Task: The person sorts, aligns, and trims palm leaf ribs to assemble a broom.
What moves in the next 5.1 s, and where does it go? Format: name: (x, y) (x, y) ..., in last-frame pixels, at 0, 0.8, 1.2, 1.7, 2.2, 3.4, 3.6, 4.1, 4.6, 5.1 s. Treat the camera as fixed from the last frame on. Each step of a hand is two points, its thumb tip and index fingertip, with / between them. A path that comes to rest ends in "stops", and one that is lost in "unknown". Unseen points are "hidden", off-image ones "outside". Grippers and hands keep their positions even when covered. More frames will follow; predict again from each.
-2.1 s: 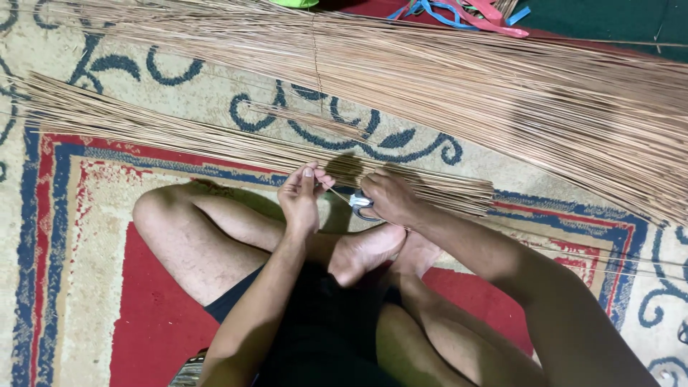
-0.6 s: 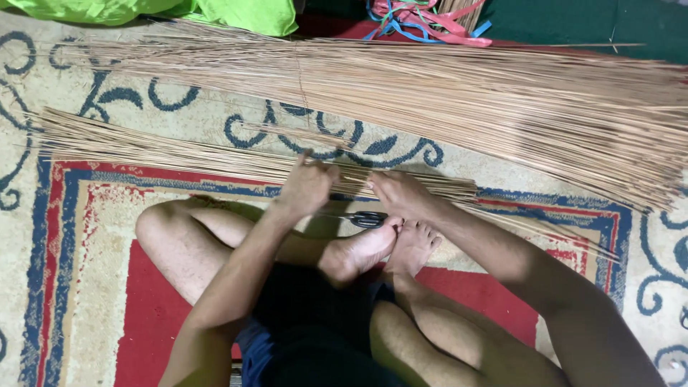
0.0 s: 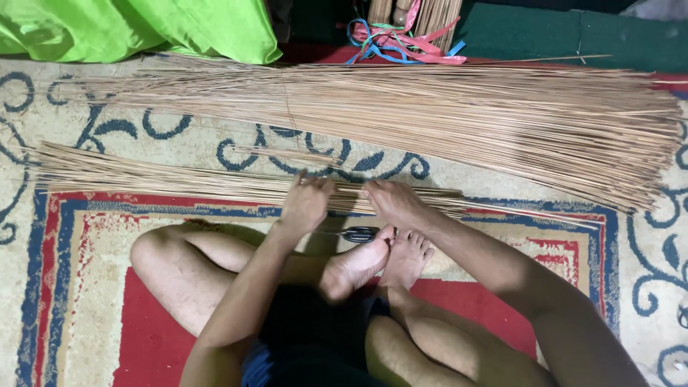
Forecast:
single thin palm leaf rib: (432, 199) (300, 182) (275, 183) (261, 177) hidden hidden hidden hidden hidden hidden
left hand: (325, 195)/(328, 193) (292, 191)/(297, 192) (301, 191)/(304, 191) (314, 195)/(313, 193) (270, 173)/(267, 164) (281, 162)/(281, 159) (274, 155)/(271, 153) (254, 138)/(254, 135) (248, 140)/(246, 136) (231, 142)/(225, 120)
right hand: (370, 199)/(369, 197) (409, 203)/(408, 203) (446, 203)/(442, 201) (446, 210)/(445, 209) (341, 168)/(345, 167) (317, 153)/(320, 153) (314, 154)/(317, 146) (298, 148)/(304, 148) (293, 142)/(293, 141) (334, 156)/(334, 149)

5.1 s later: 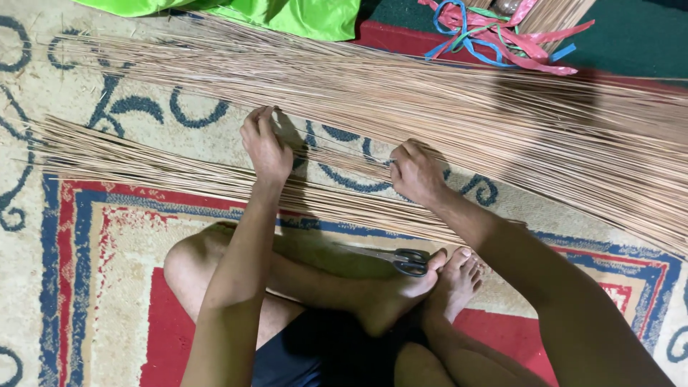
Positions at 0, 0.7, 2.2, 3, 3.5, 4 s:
single thin palm leaf rib: hidden hidden hidden hidden (426, 161) (448, 198)
left hand: (275, 138)/(272, 112) (293, 136)/(293, 138) (353, 138)/(354, 130) (371, 108)/(366, 106) (399, 158)/(399, 161) (430, 202)/(430, 203)
right hand: (394, 167)/(394, 158) (370, 158)/(371, 153) (417, 139)/(424, 131) (425, 118)/(429, 115) (457, 170)/(456, 167) (460, 205)/(458, 203)

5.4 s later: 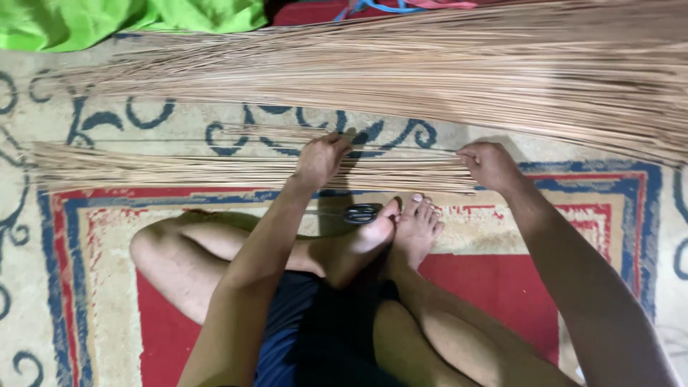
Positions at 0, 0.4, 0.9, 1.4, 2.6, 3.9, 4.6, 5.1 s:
single thin palm leaf rib: (269, 142) (274, 140) (265, 151) (263, 153) (269, 131) (276, 114) (273, 125) (270, 125)
left hand: (349, 150)/(348, 150) (363, 147)/(359, 147) (358, 158)/(354, 154) (360, 164)/(356, 155) (354, 138)/(366, 130) (363, 128)/(377, 127) (372, 126)/(371, 131) (370, 127)/(371, 129)
right hand: (464, 158)/(456, 152) (473, 155)/(469, 152) (466, 159)/(467, 158) (463, 156)/(467, 157) (475, 128)/(481, 123) (488, 125)/(493, 118) (480, 119)/(499, 110) (479, 120)/(493, 112)

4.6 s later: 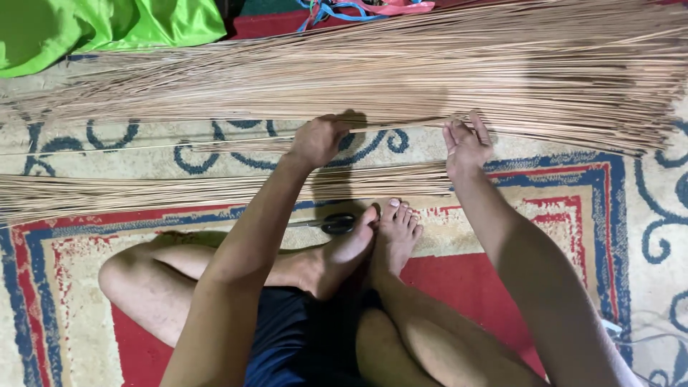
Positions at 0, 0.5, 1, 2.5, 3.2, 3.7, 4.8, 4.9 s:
single thin palm leaf rib: (247, 141) (245, 140) (246, 144) (389, 164) (463, 169) (478, 172) (448, 184) (446, 184)
left hand: (347, 136)/(347, 141) (345, 136)/(347, 137) (340, 138)/(340, 141) (343, 174)/(345, 175) (345, 178)/(349, 180) (315, 176)/(317, 180) (270, 159)/(273, 141) (267, 159)/(269, 142)
right hand: (453, 122)/(471, 112) (453, 122)/(465, 113) (457, 123)/(477, 108) (371, 170)/(369, 169) (373, 175)/(375, 175) (395, 171)/(394, 179) (363, 169)/(366, 181) (363, 171)/(367, 182)

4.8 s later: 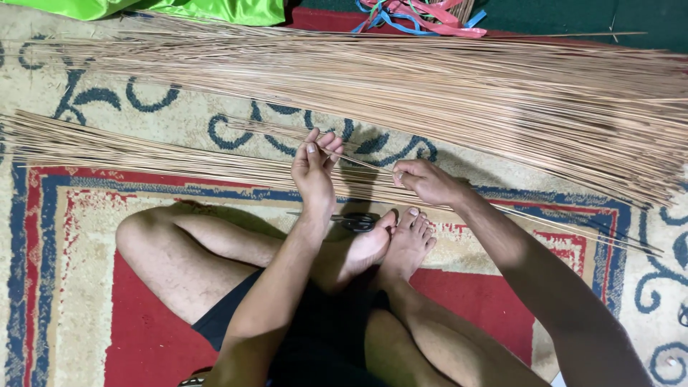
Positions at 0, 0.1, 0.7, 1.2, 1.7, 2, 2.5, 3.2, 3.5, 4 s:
black-handled scissors: (344, 220) (344, 220) (344, 220) (344, 220) (341, 220) (357, 218) (359, 166) (335, 165) stops
single thin palm leaf rib: (478, 201) (477, 201) (469, 200) (450, 194) (446, 200) (429, 204) (400, 217) (383, 209) (382, 208) (394, 211)
left hand: (309, 147)/(315, 131) (305, 147)/(311, 130) (274, 138)/(279, 121) (265, 136)/(271, 122) (268, 141)/(275, 130) (269, 144)/(279, 133) (290, 156)/(301, 152) (291, 154)/(305, 160) (290, 154)/(304, 160) (297, 156)/(312, 163)
right hand: (398, 173)/(398, 185) (397, 175)/(398, 187) (402, 181)/(399, 188) (400, 179)/(394, 179) (351, 226)/(361, 218) (365, 231)/(384, 226) (369, 179)/(378, 165) (338, 183)/(360, 174) (341, 183)/(362, 174) (344, 182)/(366, 177)

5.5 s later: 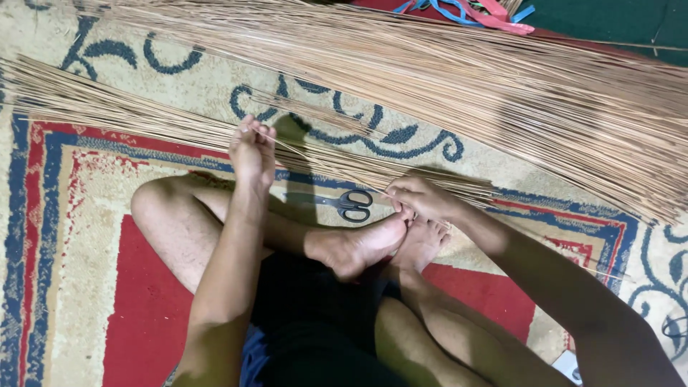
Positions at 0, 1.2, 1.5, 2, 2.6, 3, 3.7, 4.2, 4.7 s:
single thin palm leaf rib: (432, 213) (481, 186) (466, 178) (352, 146) (298, 141) hidden hidden hidden hidden
left hand: (242, 127)/(250, 116) (344, 147)/(340, 149) (347, 149)/(347, 148) (293, 145)/(299, 145) (311, 152)/(308, 150) (311, 161)/(315, 148) (330, 165)/(334, 155) (345, 173)/(350, 144) (351, 182)/(358, 148)
right hand: (389, 195)/(393, 212) (423, 175)/(420, 175) (424, 170)/(425, 171) (457, 173)/(451, 170) (484, 193)/(481, 190) (510, 180)/(508, 184) (511, 181)/(499, 196) (510, 182)/(499, 191) (505, 191)/(491, 207)

